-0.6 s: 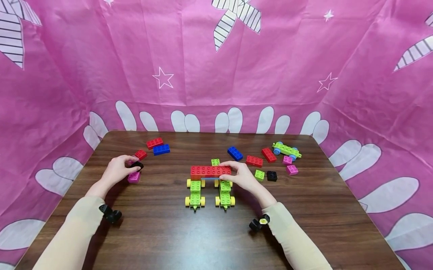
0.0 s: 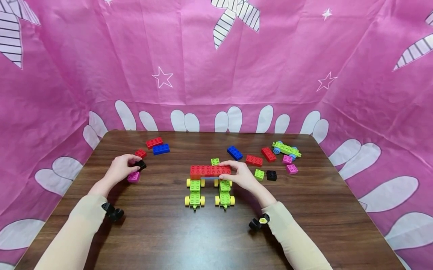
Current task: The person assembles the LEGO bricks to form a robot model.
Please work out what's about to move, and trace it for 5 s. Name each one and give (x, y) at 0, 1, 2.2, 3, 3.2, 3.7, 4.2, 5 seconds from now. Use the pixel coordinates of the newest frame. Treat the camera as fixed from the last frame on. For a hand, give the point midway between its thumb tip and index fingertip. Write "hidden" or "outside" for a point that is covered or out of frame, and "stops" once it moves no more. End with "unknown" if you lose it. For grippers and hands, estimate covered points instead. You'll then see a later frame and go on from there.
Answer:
black square brick: (140, 165) (142, 164) (155, 158) (173, 157) (178, 160) (186, 165) (188, 167) (189, 167)
left hand: (141, 164) (145, 164) (157, 158) (177, 159) (183, 162) (190, 166) (192, 169) (194, 169)
right hand: (222, 171) (222, 171) (222, 170) (212, 166) (208, 167) (204, 171) stops

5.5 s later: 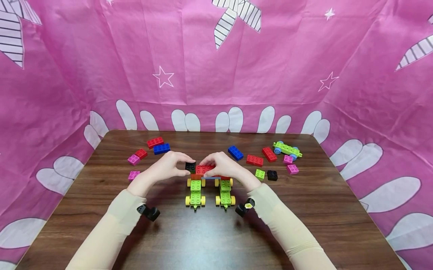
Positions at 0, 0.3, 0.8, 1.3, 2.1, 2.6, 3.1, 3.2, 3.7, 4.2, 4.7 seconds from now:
left hand: (195, 169) (195, 169) (196, 170) (195, 170) (210, 164) (226, 166) (231, 169) (231, 170) stops
right hand: (205, 172) (204, 172) (205, 173) (205, 173) (221, 161) (248, 159) (268, 161) (270, 163) (276, 170) (276, 174) (276, 176)

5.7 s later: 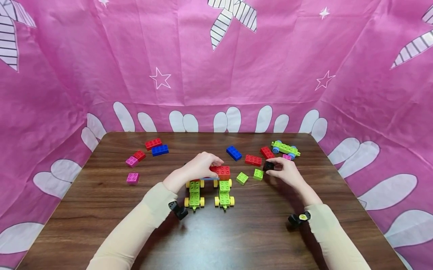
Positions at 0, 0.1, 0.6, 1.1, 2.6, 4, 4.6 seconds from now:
black square brick: (269, 166) (266, 165) (251, 162) (239, 162) (230, 167) stops
right hand: (272, 168) (269, 167) (254, 164) (243, 164) (232, 169) stops

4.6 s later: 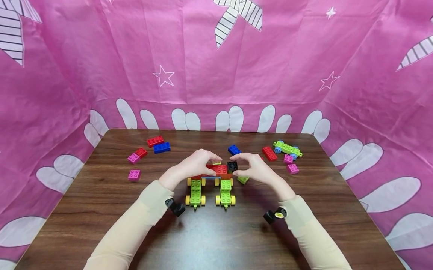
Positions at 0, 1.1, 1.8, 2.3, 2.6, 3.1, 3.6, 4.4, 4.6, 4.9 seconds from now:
lime green square brick: (243, 179) (243, 179) (243, 177) (243, 178) (243, 178) (244, 171) (243, 159) (219, 157) (215, 161) (210, 164)
left hand: (223, 169) (211, 167) stops
right hand: (236, 167) (249, 176) (246, 179) (247, 179) (246, 179) (247, 171) (246, 158) (221, 159) (217, 163) (212, 167)

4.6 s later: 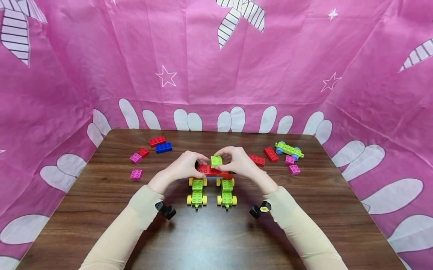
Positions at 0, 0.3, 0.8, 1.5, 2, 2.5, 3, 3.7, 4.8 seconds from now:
lime green square brick: (216, 161) (212, 164) (211, 166) stops
right hand: (219, 163) (214, 167) (212, 168) stops

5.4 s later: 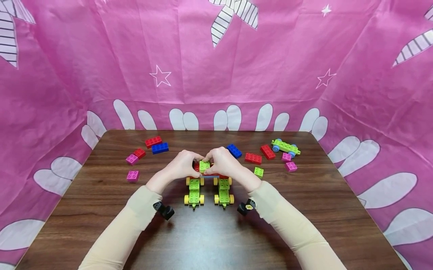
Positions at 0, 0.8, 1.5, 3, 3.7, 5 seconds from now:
black square brick: hidden (192, 164) (192, 164) (188, 165) (177, 165) (172, 164)
black square brick: hidden hidden (231, 168) (228, 167) (217, 166) (213, 164)
lime green square brick: (204, 166) (205, 165) (205, 165) (202, 166) (191, 166) (186, 165)
red and green wheeled brick assembly: (209, 179) (209, 179) (209, 179) (207, 180) (197, 180) (192, 178)
left hand: (208, 169) (208, 168) (208, 168) (204, 169) (193, 169) (188, 167)
right hand: (207, 169) (210, 165) (232, 159) (230, 168) (219, 168) (224, 164)

